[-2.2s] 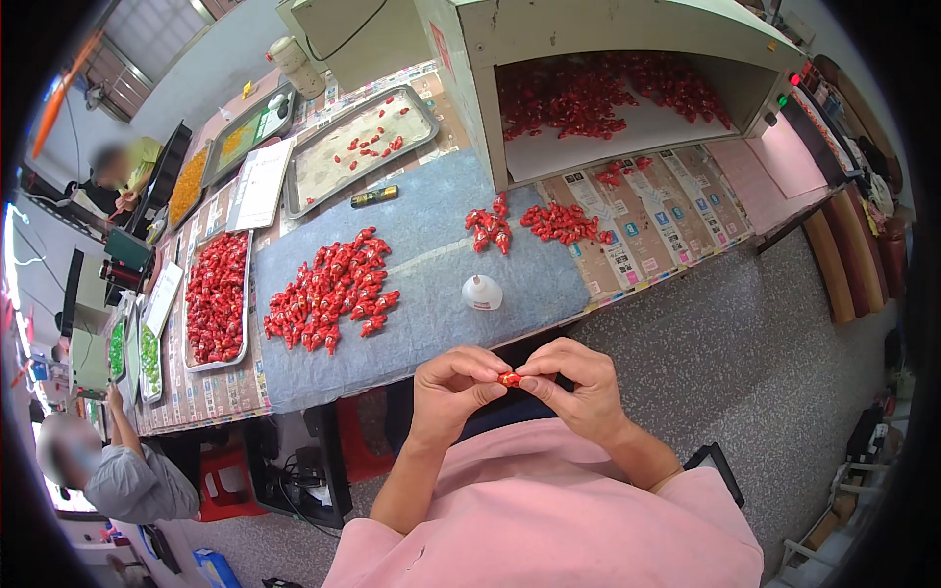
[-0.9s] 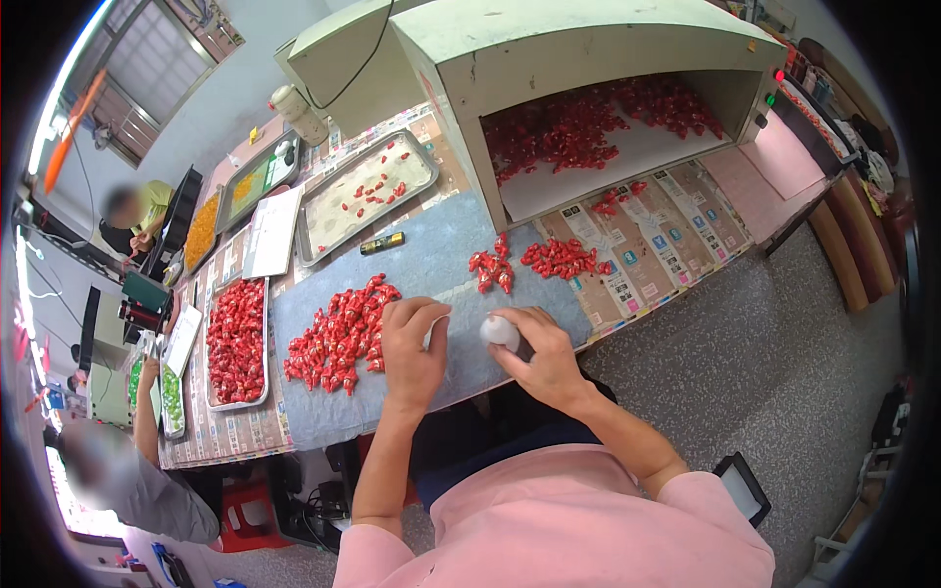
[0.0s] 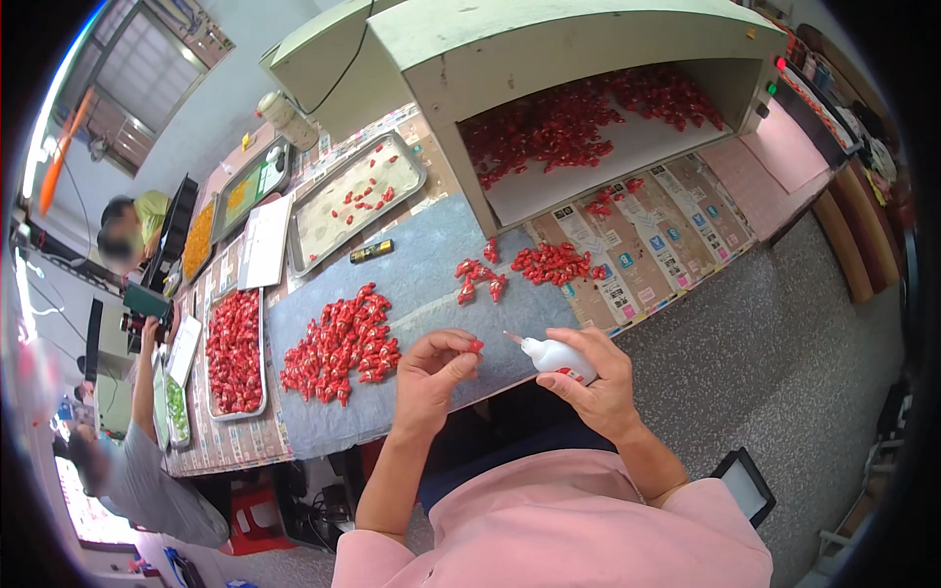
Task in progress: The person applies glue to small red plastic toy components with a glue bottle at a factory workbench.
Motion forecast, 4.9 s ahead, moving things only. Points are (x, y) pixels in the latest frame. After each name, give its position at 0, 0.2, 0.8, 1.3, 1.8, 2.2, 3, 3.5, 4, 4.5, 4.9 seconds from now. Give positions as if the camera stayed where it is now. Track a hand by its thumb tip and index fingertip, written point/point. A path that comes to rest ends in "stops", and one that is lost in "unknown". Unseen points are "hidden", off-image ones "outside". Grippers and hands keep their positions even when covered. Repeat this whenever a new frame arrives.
white glue bottle: (560, 360) (564, 372) (553, 397) (548, 399) (545, 398) (551, 400) (549, 408) (554, 398) (487, 347) (476, 343) (476, 343)
red plastic toy body: (475, 347) (478, 366) (483, 381) (481, 381) (481, 382) (482, 384) (483, 387) (482, 386) (464, 396) (472, 396) (474, 399)
left hand: (470, 359)/(466, 346) (468, 373)/(467, 361) (479, 393)/(477, 364) (483, 393)/(472, 374) (484, 394)/(472, 377) (487, 397)/(473, 379) (488, 401)/(472, 382) (484, 398)/(473, 379) (462, 408)/(457, 385) (467, 407)/(466, 387) (470, 409)/(468, 390)
right hand: (537, 381)/(555, 334) (539, 392)/(566, 353) (536, 417)/(558, 382) (530, 417)/(552, 384) (530, 415)/(549, 381) (531, 422)/(557, 386) (528, 427)/(551, 392) (534, 415)/(553, 384) (485, 361)/(491, 329) (533, 287)/(518, 265) (519, 276)/(515, 269)

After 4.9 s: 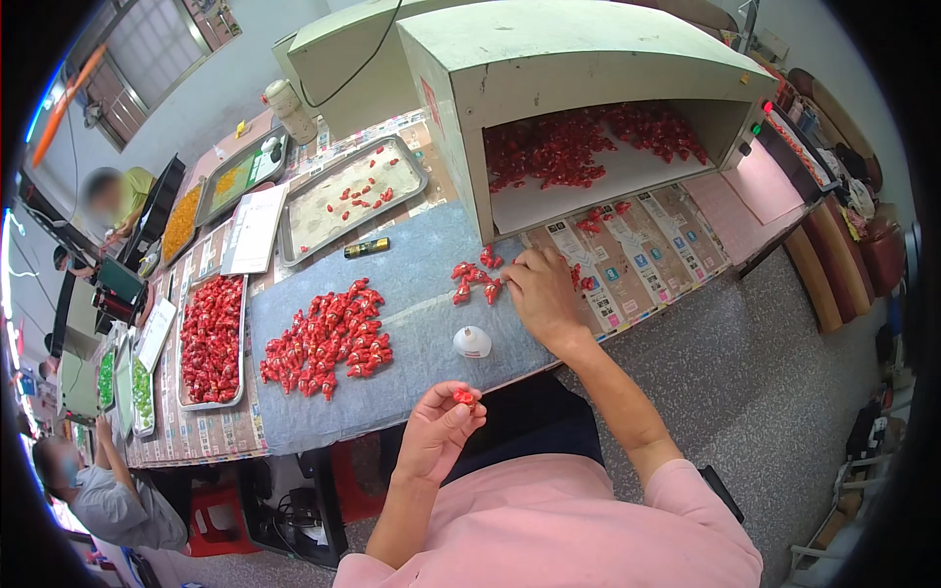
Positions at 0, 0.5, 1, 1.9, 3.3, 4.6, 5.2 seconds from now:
white glue bottle: (472, 343) (472, 343) (472, 343) (472, 343) (472, 343) (482, 344) (550, 340)
red plastic toy body: (466, 397) (472, 396) (485, 397) (498, 407) (494, 415) hidden hidden
small red plastic toy part: hidden hidden (497, 392) (505, 406) (505, 416) hidden hidden
left hand: (461, 407)/(460, 388) (468, 409)/(469, 389) (485, 409)/(476, 391) (494, 411)/(491, 406) (495, 429)/(484, 412) (393, 352)/(390, 349) (477, 265)/(490, 254)
right hand: (511, 284)/(508, 277) (513, 288)/(513, 284) (505, 401)/(505, 386) (512, 406)/(510, 397) (510, 417)/(510, 406) (478, 360)/(480, 326) (537, 353)/(548, 319)

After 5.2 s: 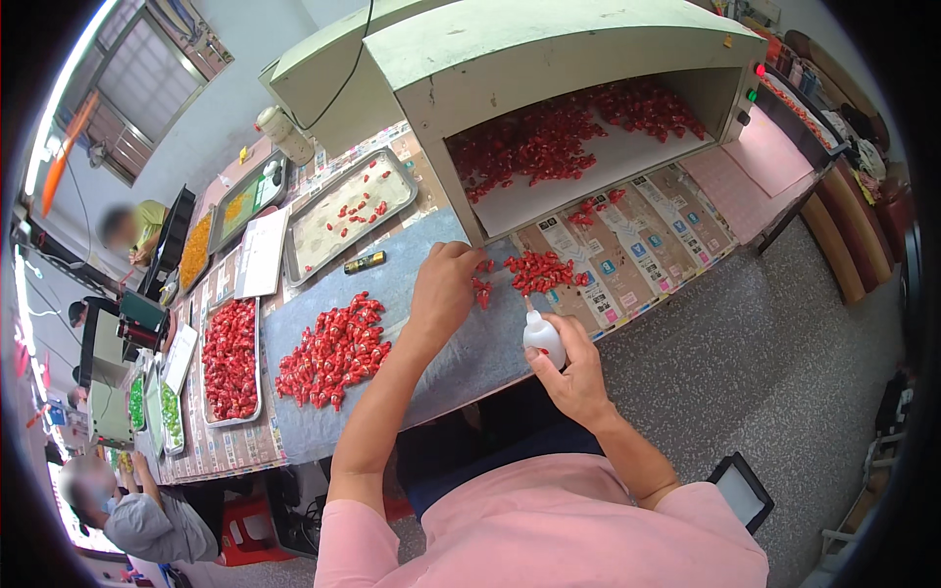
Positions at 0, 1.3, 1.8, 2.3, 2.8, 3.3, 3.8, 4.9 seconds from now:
white glue bottle: (543, 341) (542, 343) (529, 374) (520, 386) (519, 385) (523, 391) (521, 393) (476, 345)
red plastic toy body: hidden (449, 310) (452, 369) (461, 372) (463, 373) (463, 374) (464, 375) (444, 390)
left hand: (470, 270)/(482, 257) (458, 310)/(458, 294) (454, 379)/(454, 367) (463, 382)/(461, 369) (466, 385)/(463, 370) (467, 386)/(462, 373) (467, 386)/(463, 371) (448, 400)/(442, 386)
right hand: (532, 354)/(541, 319) (533, 358)/(539, 320) (513, 394)/(531, 354) (505, 405)/(525, 369) (507, 403)/(524, 369) (510, 406)/(527, 373) (508, 408)/(525, 376) (476, 359)/(485, 333)

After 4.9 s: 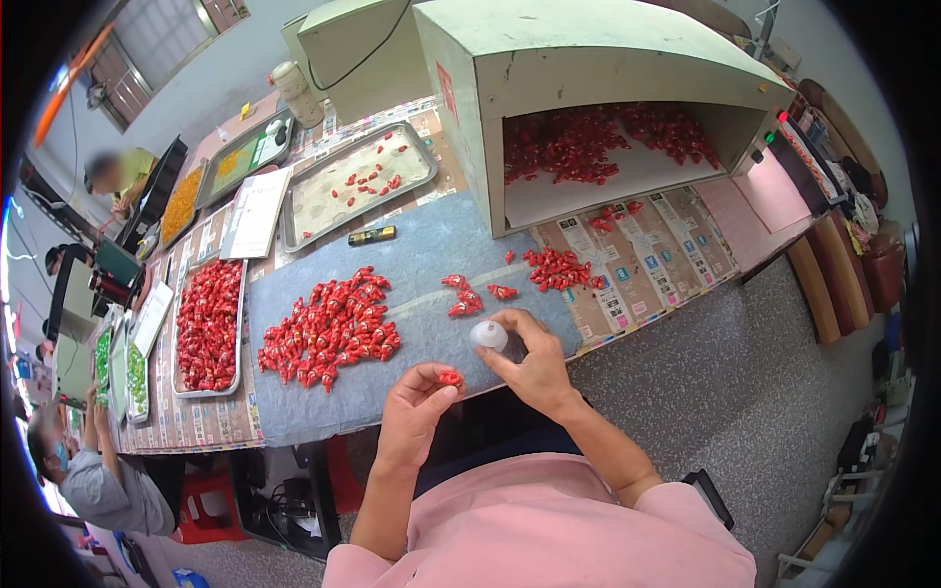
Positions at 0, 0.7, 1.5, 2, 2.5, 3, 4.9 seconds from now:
red plastic toy body: (450, 379) (459, 381) (482, 388) (489, 397) (494, 400) (498, 403) hidden
small red plastic toy part: (509, 257) (504, 309) (494, 384) (494, 394) (498, 398) (502, 401) hidden
left hand: (453, 390)/(447, 375) (460, 393)/(457, 377) (485, 399)/(476, 381) (489, 401)/(481, 390) (492, 404)/(485, 397) (496, 406)/(489, 401) (402, 353)/(398, 348)
right hand: (486, 350)/(497, 324) (510, 256)/(511, 247) (503, 394)/(497, 378) (504, 403)/(500, 389) (508, 406)/(506, 394) (511, 408)/(508, 398) (509, 357)/(521, 318)

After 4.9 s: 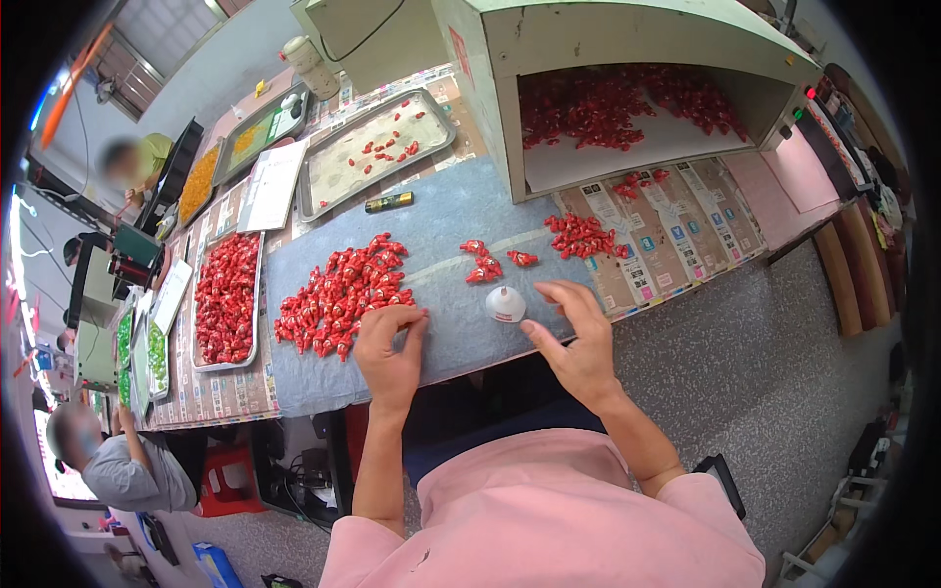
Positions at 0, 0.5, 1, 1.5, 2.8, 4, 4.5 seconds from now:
white glue bottle: (506, 304) (542, 311) (576, 332) (570, 356) (568, 363) (527, 303) (501, 298)
red plastic toy body: (476, 276) (478, 292) (481, 309) (486, 334) (492, 338) (475, 343) (475, 351)
left hand: (420, 321)/(416, 317) (476, 287)/(478, 271) (481, 319)/(480, 302) (487, 342)/(486, 324) (492, 349)/(491, 330) (480, 356)/(471, 334) (479, 362)/(469, 344)
right hand: (530, 326)/(543, 286) (532, 323)/(541, 287) (551, 351)/(573, 303) (541, 376)/(569, 344) (543, 380)/(566, 345) (519, 316)/(532, 289) (549, 286)/(552, 246)

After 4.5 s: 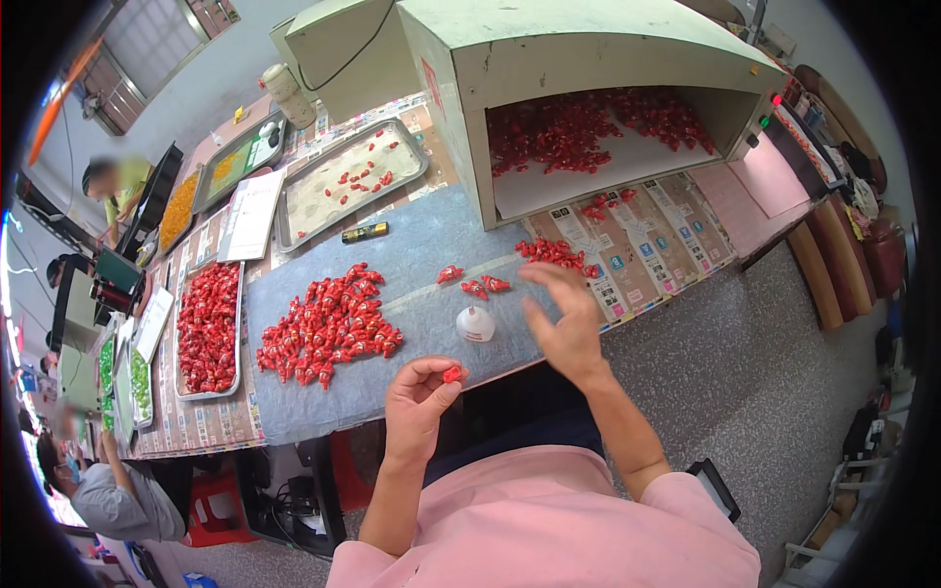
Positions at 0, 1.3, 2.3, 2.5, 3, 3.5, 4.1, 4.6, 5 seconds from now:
red plastic toy body: (453, 375) (482, 382) (494, 392) (498, 392) (501, 394) (493, 388) (495, 401) stops
small red plastic toy part: hidden (498, 374) (502, 388) (504, 391) (505, 393) stops
left hand: (457, 385)/(447, 368) (485, 394)/(476, 375) (492, 399)/(485, 387) (494, 401)/(489, 391) (493, 402)/(493, 396) (490, 400)/(485, 383) (489, 412)/(481, 393) (491, 414)/(484, 397) (489, 409)/(484, 389)
right hand: (522, 308)/(522, 270) (503, 381)/(501, 371) (508, 398)/(508, 386) (510, 399)/(509, 388) (514, 396)/(511, 388) (513, 393)/(511, 383) (512, 403)/(511, 392) stops

